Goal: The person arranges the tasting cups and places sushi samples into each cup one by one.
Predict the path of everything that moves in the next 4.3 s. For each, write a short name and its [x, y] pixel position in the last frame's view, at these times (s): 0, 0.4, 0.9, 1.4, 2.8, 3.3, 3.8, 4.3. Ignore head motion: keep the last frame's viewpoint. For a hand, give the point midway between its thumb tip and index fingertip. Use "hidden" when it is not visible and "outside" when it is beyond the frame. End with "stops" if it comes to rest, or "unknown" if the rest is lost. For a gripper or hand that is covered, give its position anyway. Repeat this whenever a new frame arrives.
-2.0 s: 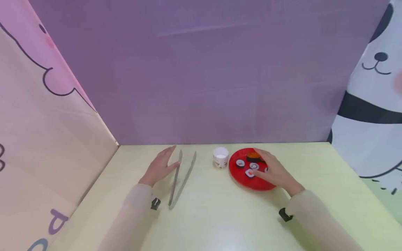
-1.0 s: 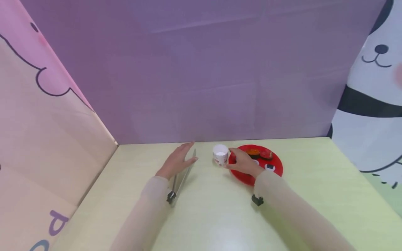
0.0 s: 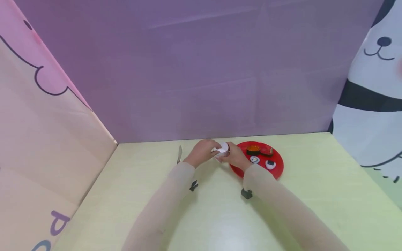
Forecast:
white paper tasting cup: [222, 149] [225, 148] [225, 148] [225, 147] [211, 132] [203, 135] [206, 148] [208, 155]
left hand: [220, 150] [224, 153] [221, 154] [222, 152] [212, 137] [205, 139] [206, 148] [209, 155]

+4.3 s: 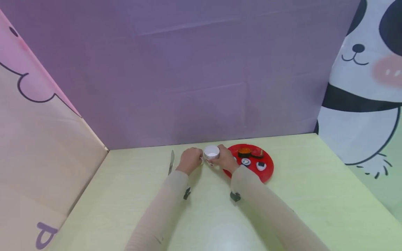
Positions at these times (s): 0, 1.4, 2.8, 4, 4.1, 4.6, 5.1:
white paper tasting cup: [211, 153] [216, 151] [202, 154] [200, 170] [200, 171] stops
left hand: [202, 158] [216, 156] [205, 152] [202, 172] [202, 172] [203, 167] [215, 159]

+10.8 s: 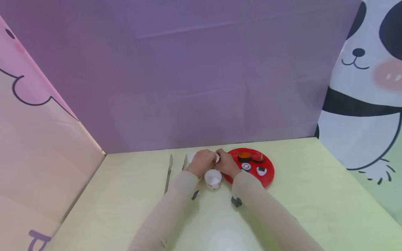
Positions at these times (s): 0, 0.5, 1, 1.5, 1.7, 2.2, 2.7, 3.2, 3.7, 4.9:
white paper tasting cup: [217, 158] [217, 158] [217, 157] [210, 149] [206, 151] [203, 161] [200, 170] [198, 177] [200, 179] [199, 188]
left hand: [215, 163] [215, 162] [215, 161] [211, 160] [209, 161] [206, 161] [202, 168] [200, 181] [201, 185] [199, 191]

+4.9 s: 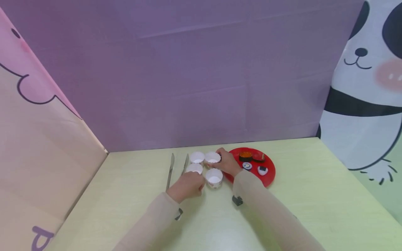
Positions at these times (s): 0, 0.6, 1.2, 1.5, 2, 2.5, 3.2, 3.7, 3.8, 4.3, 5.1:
white paper tasting cup: [212, 158] [212, 158] [217, 159] [218, 159] hidden hidden [217, 154] [216, 152] [216, 152] [217, 161] [221, 183]
left hand: [200, 190] [208, 173] [216, 162] [216, 162] [217, 161] [218, 160] [215, 155] [213, 155] [214, 156] [217, 165] [219, 186]

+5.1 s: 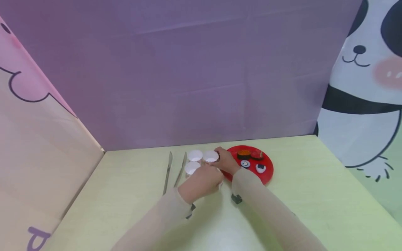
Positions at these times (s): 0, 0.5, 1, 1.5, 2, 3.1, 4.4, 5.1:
white paper tasting cup: [219, 182] [219, 192] [219, 194] [217, 193] [215, 191] [211, 189] stops
left hand: [217, 184] [216, 194] [216, 195] [214, 194] [214, 192] [201, 173] [173, 175] [173, 187]
right hand: [212, 158] [212, 159] [212, 158] [213, 159] [215, 155] [244, 146] [271, 160] [270, 163]

